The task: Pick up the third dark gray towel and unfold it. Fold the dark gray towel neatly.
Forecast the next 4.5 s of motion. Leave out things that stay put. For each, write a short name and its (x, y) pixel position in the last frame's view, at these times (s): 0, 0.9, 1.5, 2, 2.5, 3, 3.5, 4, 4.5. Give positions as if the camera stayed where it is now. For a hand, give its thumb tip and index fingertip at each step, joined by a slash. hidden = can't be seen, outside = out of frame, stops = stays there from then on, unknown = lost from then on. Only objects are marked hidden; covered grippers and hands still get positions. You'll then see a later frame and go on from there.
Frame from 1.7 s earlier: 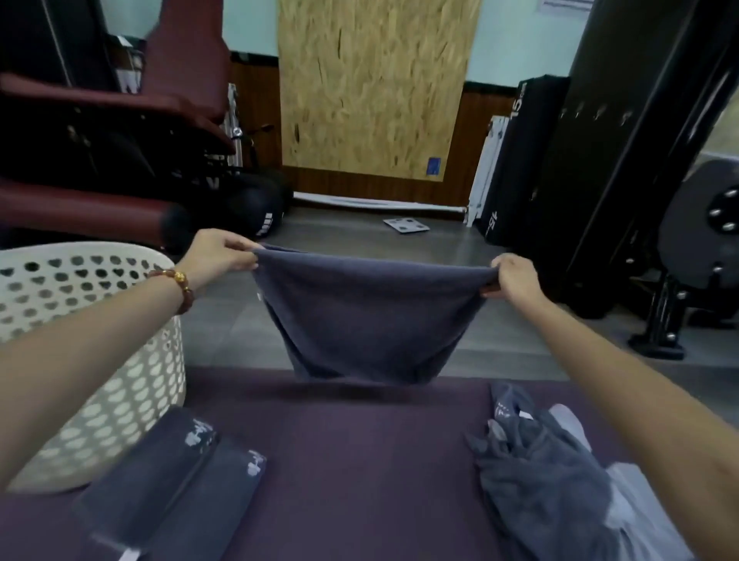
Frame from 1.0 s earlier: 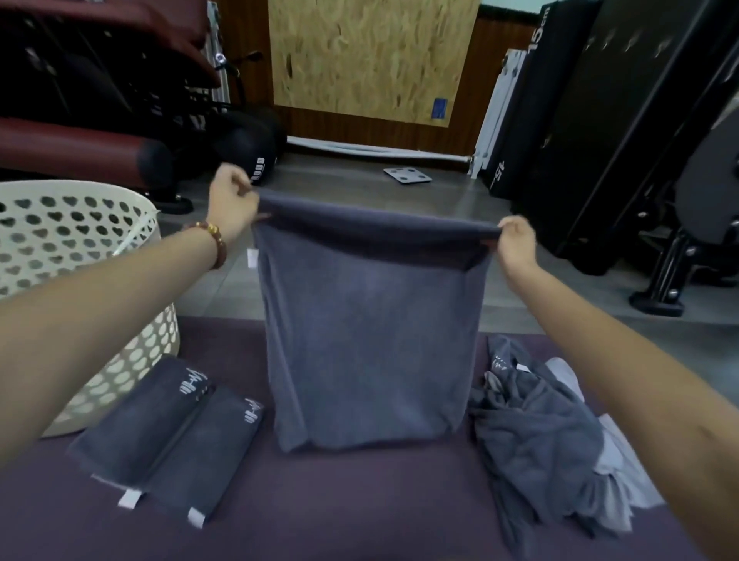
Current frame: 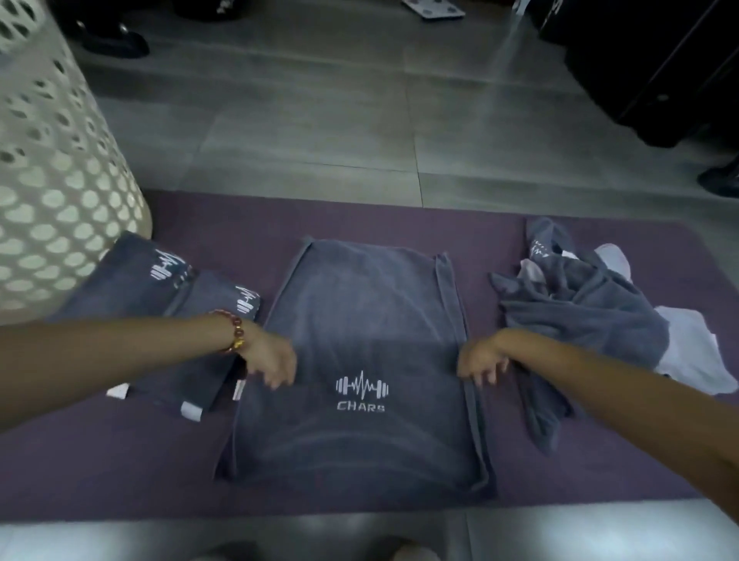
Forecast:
dark gray towel with white logo: (363, 368) (367, 347) (368, 342) (367, 348) (368, 349) (368, 315) (370, 324) stops
left hand: (271, 375)/(280, 378) (301, 236)/(300, 244) (286, 220)/(290, 223) (281, 250)/(277, 238) (293, 229)/(286, 238) (284, 208)/(283, 210) (344, 240)/(345, 224) (329, 256)/(321, 239) (327, 367)/(328, 326)
right hand: (463, 381)/(475, 390) (457, 261)/(458, 257) (453, 246)/(452, 256) (461, 262)/(462, 254) (457, 251)/(465, 256) (474, 225)/(473, 224) (362, 256)/(363, 233) (412, 256)/(428, 236) (412, 329)/(425, 297)

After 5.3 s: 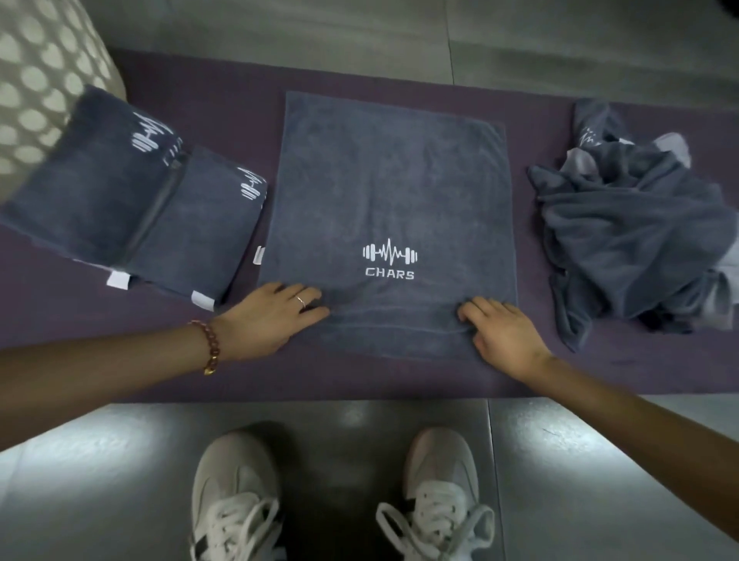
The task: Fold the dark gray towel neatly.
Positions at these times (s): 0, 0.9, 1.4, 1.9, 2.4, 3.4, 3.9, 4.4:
dark gray towel with white logo: (393, 222) (388, 223) (388, 225) (387, 224) (388, 226) outside (498, 5) outside
left hand: (266, 339)/(317, 308) (248, 338)/(267, 338) (249, 335)/(264, 333) (251, 341)/(259, 332) (249, 333)/(268, 311) unknown
right hand: (479, 334)/(465, 319) (487, 352)/(472, 350) (503, 348)/(483, 347) (499, 367)/(492, 353) (510, 354)/(499, 347) outside unknown

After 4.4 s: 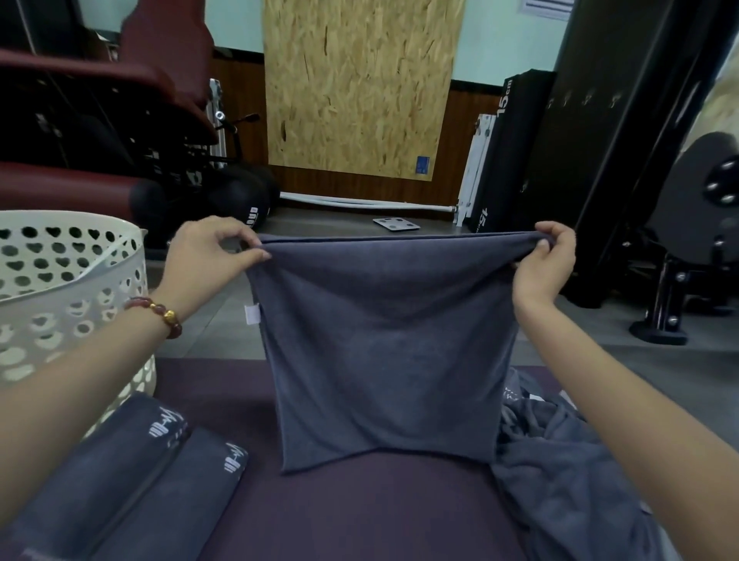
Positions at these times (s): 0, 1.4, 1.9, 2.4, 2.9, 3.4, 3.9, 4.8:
dark gray towel with white logo: (390, 345) (361, 261) (357, 403) (354, 526) (354, 526) (354, 526) (356, 534) (354, 522)
left hand: (269, 255)/(261, 252) (225, 199)/(236, 182) unknown
right hand: (546, 245)/(539, 225) (439, 236)/(483, 194) unknown

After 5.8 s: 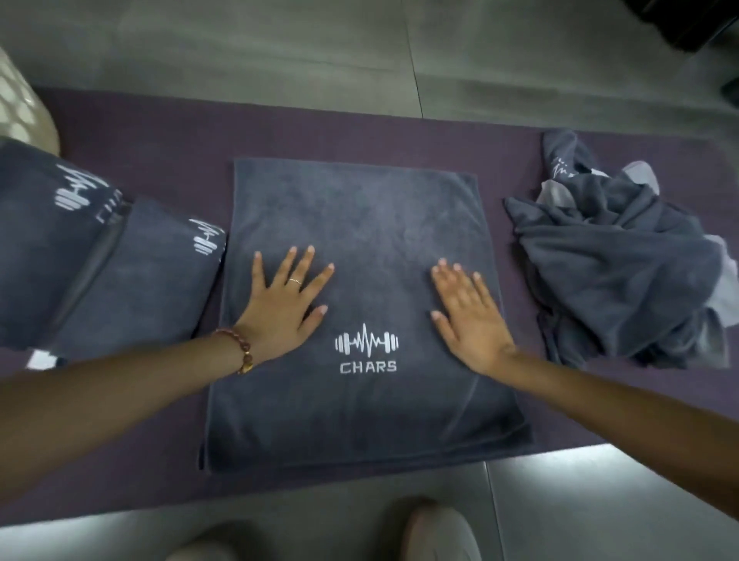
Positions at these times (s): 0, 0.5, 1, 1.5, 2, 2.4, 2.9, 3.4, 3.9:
left hand: (324, 313)/(327, 274) (292, 414)/(302, 365) (219, 464)/(294, 438) (225, 488)/(257, 469) (223, 482)/(244, 469) (207, 494)/(225, 486) (232, 481)/(239, 472) (219, 456)/(239, 452) (197, 469)/(232, 450)
right hand: (434, 317)/(438, 277) (482, 371)/(502, 342) (517, 427)/(526, 387) (510, 433)/(514, 390) (507, 418)/(522, 397) (518, 430)/(499, 382) (518, 437)/(512, 385) (485, 462)/(478, 433) (515, 454)/(491, 430)

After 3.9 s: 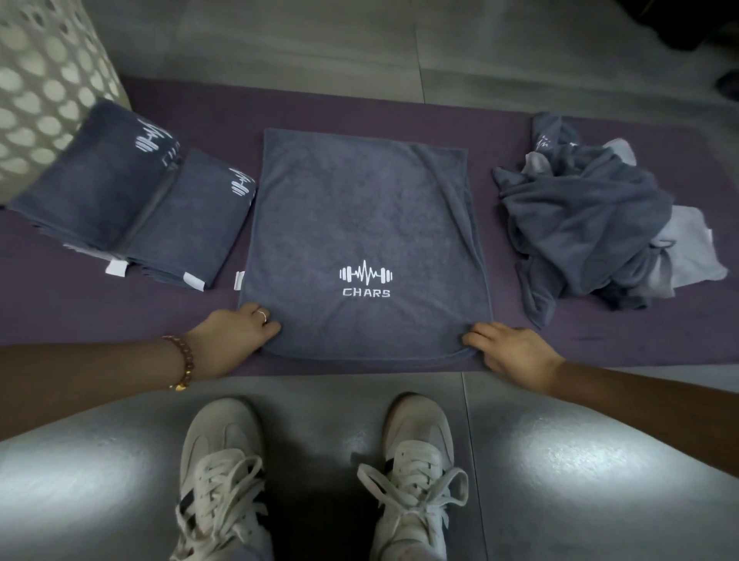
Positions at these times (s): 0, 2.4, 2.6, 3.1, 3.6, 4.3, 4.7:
dark gray towel with white logo: (365, 248) (386, 299) (388, 285) (386, 256) (388, 249) stops
left hand: (227, 353)/(255, 339) (240, 390)/(251, 381) (275, 314)/(277, 307) (300, 210)/(291, 212) (297, 180)/(288, 182) (298, 183)/(288, 173) (299, 193)/(296, 188)
right hand: (487, 365)/(465, 342) (525, 412)/(523, 403) (512, 346)/(505, 344) (487, 227)/(493, 233) (490, 206)/(488, 207) (469, 211)/(474, 203) (470, 211)/(475, 207)

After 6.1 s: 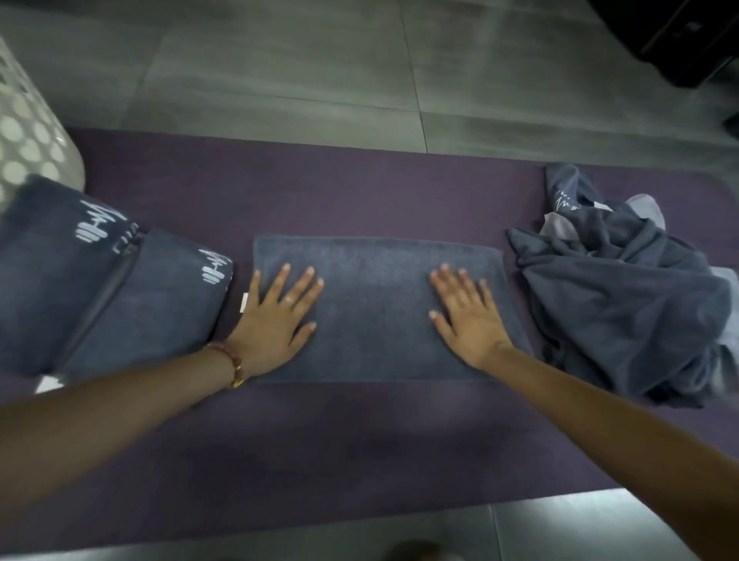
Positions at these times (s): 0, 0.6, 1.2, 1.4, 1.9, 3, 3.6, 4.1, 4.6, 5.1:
dark gray towel with white logo: (381, 310) (385, 311) (384, 312) (384, 311) (383, 338) (381, 337) (381, 337) (380, 338) (344, 319) (316, 329)
left hand: (308, 328)/(310, 290) (264, 359)/(247, 334) (250, 337)/(244, 314) (245, 346)/(243, 320) (250, 371)/(236, 331) (309, 298)/(308, 268) (302, 314)/(287, 278) (274, 380)/(267, 332) (279, 296)/(312, 322) (282, 334)/(261, 294)
right hand: (437, 313)/(444, 274) (515, 358)/(527, 353) (525, 342)/(538, 342) (521, 342)/(538, 341) (526, 373)/(543, 348) (401, 320)/(406, 286) (485, 336)/(495, 304) (502, 356)/(534, 359) (340, 344)/(359, 295) (360, 417)/(362, 351)

